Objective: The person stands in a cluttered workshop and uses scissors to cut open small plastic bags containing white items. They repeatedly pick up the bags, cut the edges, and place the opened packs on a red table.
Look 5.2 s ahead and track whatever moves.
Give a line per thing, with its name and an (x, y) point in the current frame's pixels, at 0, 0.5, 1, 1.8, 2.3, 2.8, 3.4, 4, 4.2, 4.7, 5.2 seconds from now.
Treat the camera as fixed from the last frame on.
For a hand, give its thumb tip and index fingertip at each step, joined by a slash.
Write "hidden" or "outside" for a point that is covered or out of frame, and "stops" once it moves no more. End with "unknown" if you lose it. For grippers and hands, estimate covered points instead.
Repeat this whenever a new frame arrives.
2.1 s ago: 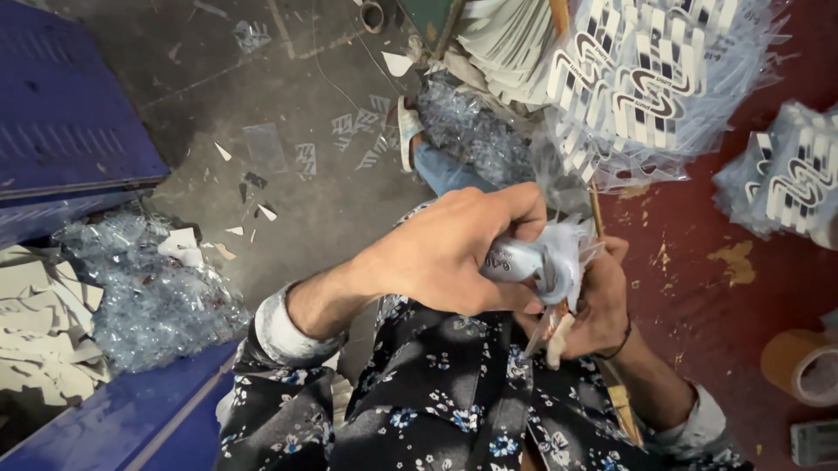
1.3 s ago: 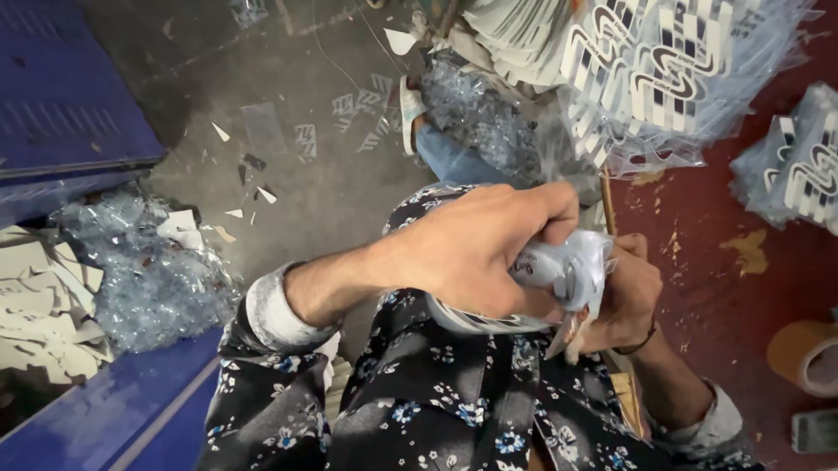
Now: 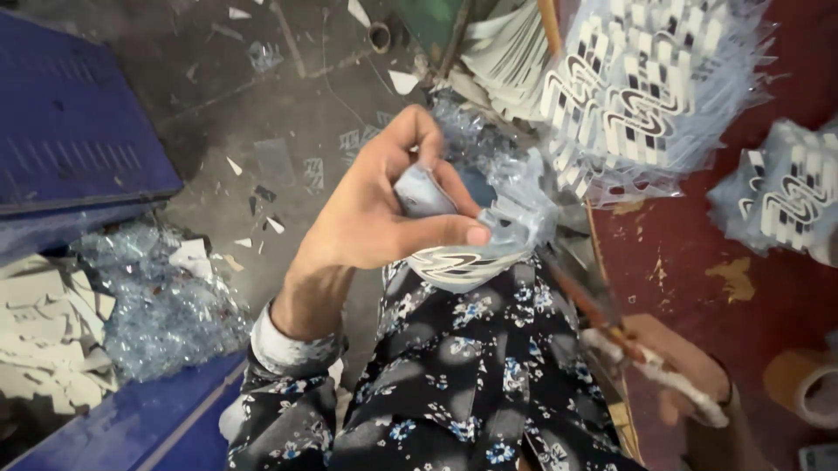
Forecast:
scissors with cloth-wrapped handles: (613, 334) (619, 329) (622, 354) (709, 464) (781, 383) (773, 368) (782, 333) outside stops
bundle of printed plastic packs: (478, 235) (500, 267) (524, 300) (578, 395) (558, 278) (808, 214) outside (833, 34) (822, 69) (828, 104) (830, 106)
left hand: (481, 235)/(432, 172) (498, 248)/(455, 187) (529, 268)/(487, 221) (590, 359)/(548, 311) (568, 258)/(542, 236) outside (624, 98)/(609, 52) (563, 74)/(531, 36) (553, 54)/(524, 26) (602, 71)/(561, 42) (589, 85)/(562, 46)
right hand: (661, 409)/(597, 322) (604, 405)/(533, 267) (594, 437)/(566, 293) (636, 450)/(627, 401) (637, 361)/(673, 357) (660, 372)/(687, 370) (682, 357)/(714, 360) (768, 38)/outside (815, 39)/outside (761, 134)/(790, 134) (728, 119)/(816, 93)

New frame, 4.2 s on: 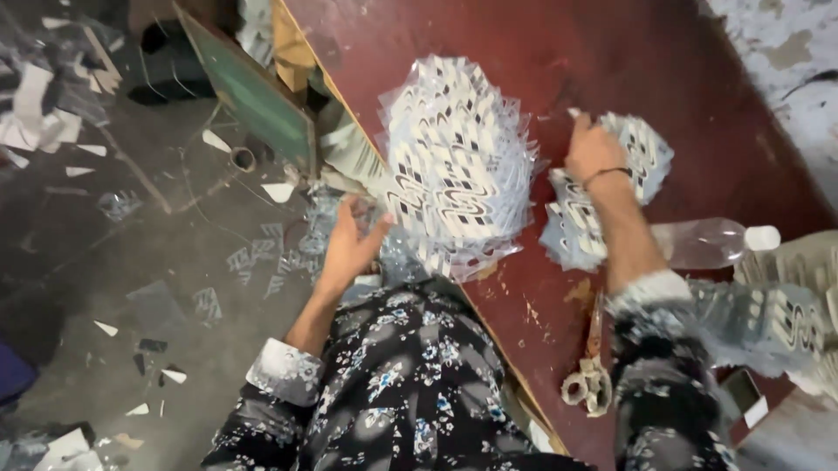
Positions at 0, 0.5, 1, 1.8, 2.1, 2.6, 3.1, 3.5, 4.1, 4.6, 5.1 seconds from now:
bundle of printed plastic packs: (583, 177) (590, 210) (586, 220) (600, 200) stops
stack of clear printed plastic packs: (466, 203) (466, 203) (466, 203) (466, 203) (466, 203) (469, 221) (471, 230) (372, 298) (429, 316) (429, 350) (447, 352)
left hand: (386, 217)/(358, 197) (426, 224)/(391, 204) (422, 236)/(392, 207) (418, 240)/(395, 213) (427, 239)/(391, 214) (430, 263)/(407, 241) (445, 259)/(422, 235) (360, 291)/(381, 253) (399, 321)/(416, 276) (411, 351)/(438, 308) (462, 357)/(451, 307)
right hand: (574, 151)/(584, 130) (569, 228)/(589, 221) (540, 224)/(588, 192) (643, 256)/(637, 225) (556, 287)/(585, 239) (449, 227)/(480, 182) (501, 257)/(503, 238) (462, 244)/(483, 221) (458, 367)/(464, 305) (452, 389)/(425, 322) (453, 380)/(432, 335)

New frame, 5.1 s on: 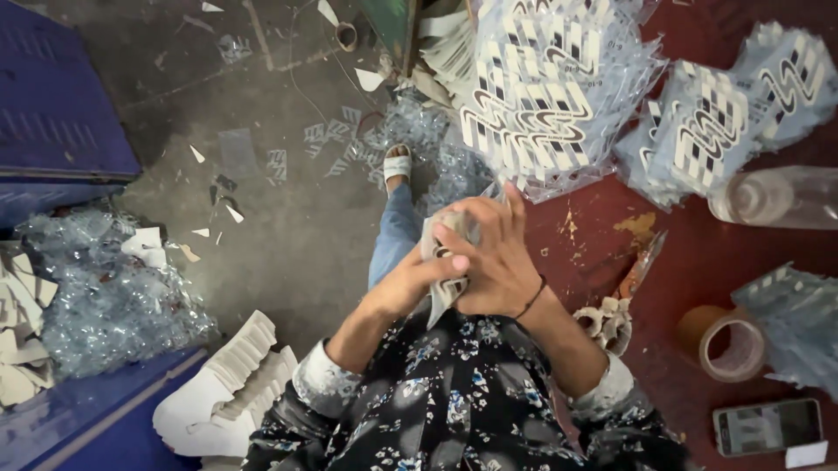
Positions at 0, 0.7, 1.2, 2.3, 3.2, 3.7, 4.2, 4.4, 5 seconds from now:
stack of clear printed plastic packs: (448, 259) (419, 232) (430, 218) (435, 230) (417, 220) (439, 257) (405, 239) (423, 234) (411, 216)
left hand: (460, 261)/(469, 211) (399, 229)/(449, 188) (411, 211)/(448, 185) (427, 214)/(462, 194) (376, 195)/(428, 168) (431, 250)/(464, 228) (391, 230)/(413, 192) (403, 213)/(448, 202) (383, 214)/(428, 165)
right hand: (443, 284)/(436, 225) (560, 160)/(586, 126) (494, 191)/(520, 167) (549, 183)/(549, 162) (597, 194)/(601, 176) (430, 300)/(422, 210) (566, 157)/(561, 146) (563, 237)/(575, 227) (455, 232)/(467, 219)

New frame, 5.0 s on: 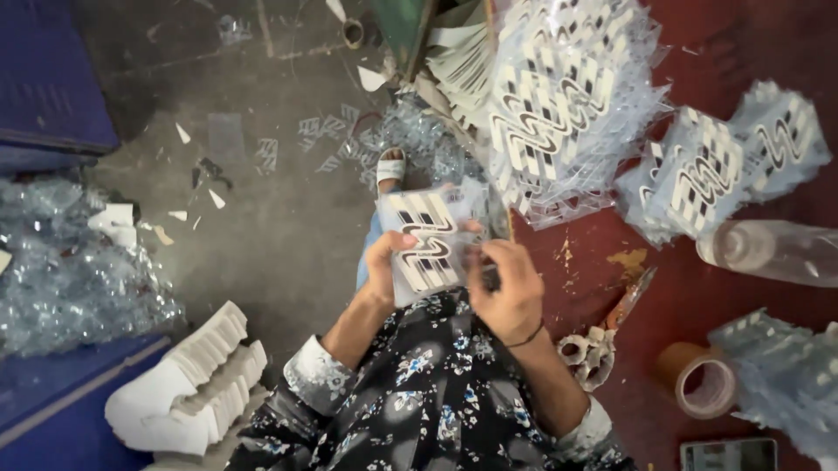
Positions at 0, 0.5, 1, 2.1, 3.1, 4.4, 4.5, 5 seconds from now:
stack of clear printed plastic packs: (429, 241) (403, 212) (370, 148) (325, 110) (392, 139) (379, 158) (376, 157) (373, 167)
left hand: (407, 239)/(451, 192) (380, 215)/(419, 197) (351, 130)/(406, 141) (269, 73)/(357, 73) (367, 137)/(415, 92) (360, 165)/(411, 169) (352, 171)/(405, 167) (334, 185)/(428, 139)
right hand: (471, 261)/(484, 250) (451, 221)/(463, 202) (491, 189)/(508, 150) (567, 181)/(597, 161) (398, 214)/(409, 186) (394, 224)/(406, 134) (407, 216)/(428, 134) (453, 162)/(435, 154)

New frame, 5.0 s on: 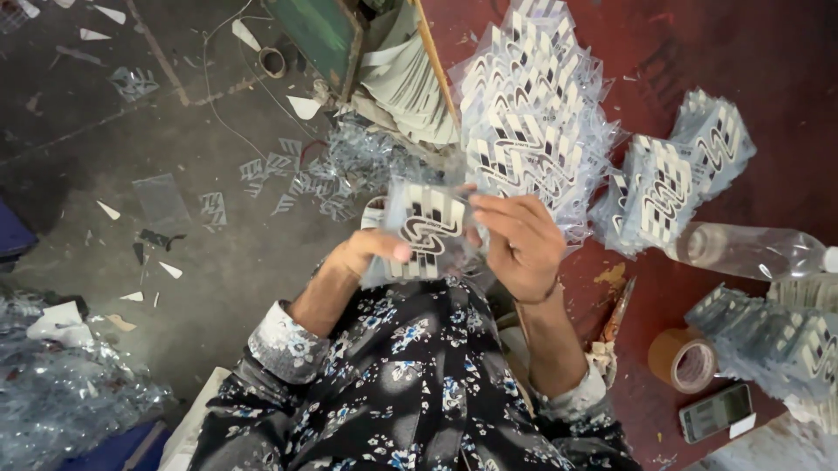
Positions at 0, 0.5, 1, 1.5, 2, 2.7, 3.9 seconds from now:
stack of clear printed plastic packs: (426, 233) (394, 193) (427, 210) (422, 207) (411, 201) stops
left hand: (402, 259)/(462, 197) (370, 195)/(415, 140) (412, 218)/(448, 156) (393, 200)/(453, 168) (380, 192)/(438, 145) (391, 207)/(432, 142) (394, 215)/(435, 162)
right hand: (492, 213)/(481, 212) (546, 212)/(546, 197) (440, 254)/(455, 209) (446, 271)/(459, 212) (597, 210)/(598, 202) (504, 219)/(528, 197) (469, 225)/(510, 153)

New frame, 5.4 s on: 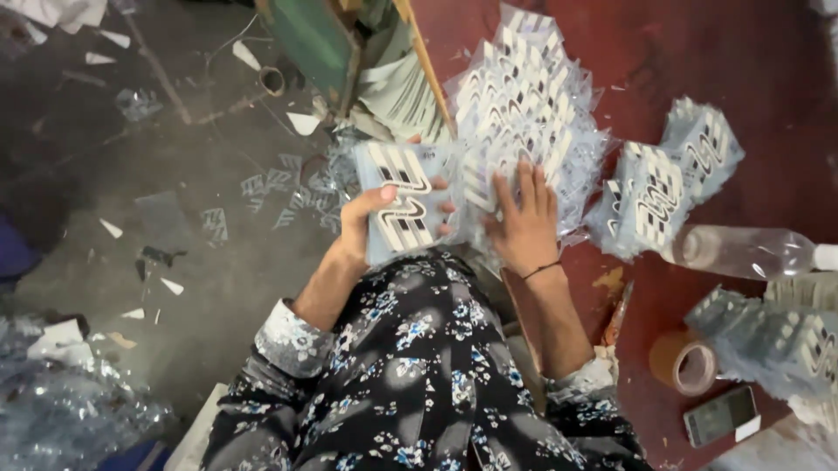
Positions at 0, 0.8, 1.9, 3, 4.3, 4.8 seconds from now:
stack of clear printed plastic packs: (406, 199) (421, 199) (418, 202) (417, 218) (411, 209) (411, 214)
left hand: (387, 189)/(416, 139) (410, 198)/(435, 180) (396, 179)/(433, 155) (401, 207)/(442, 206) (397, 190)/(425, 153) (395, 213)/(437, 162)
right hand: (487, 208)/(497, 177) (431, 224)/(434, 200) (619, 249)/(644, 228) (397, 281)/(415, 174) (462, 216)/(467, 196) (444, 220)/(447, 172)

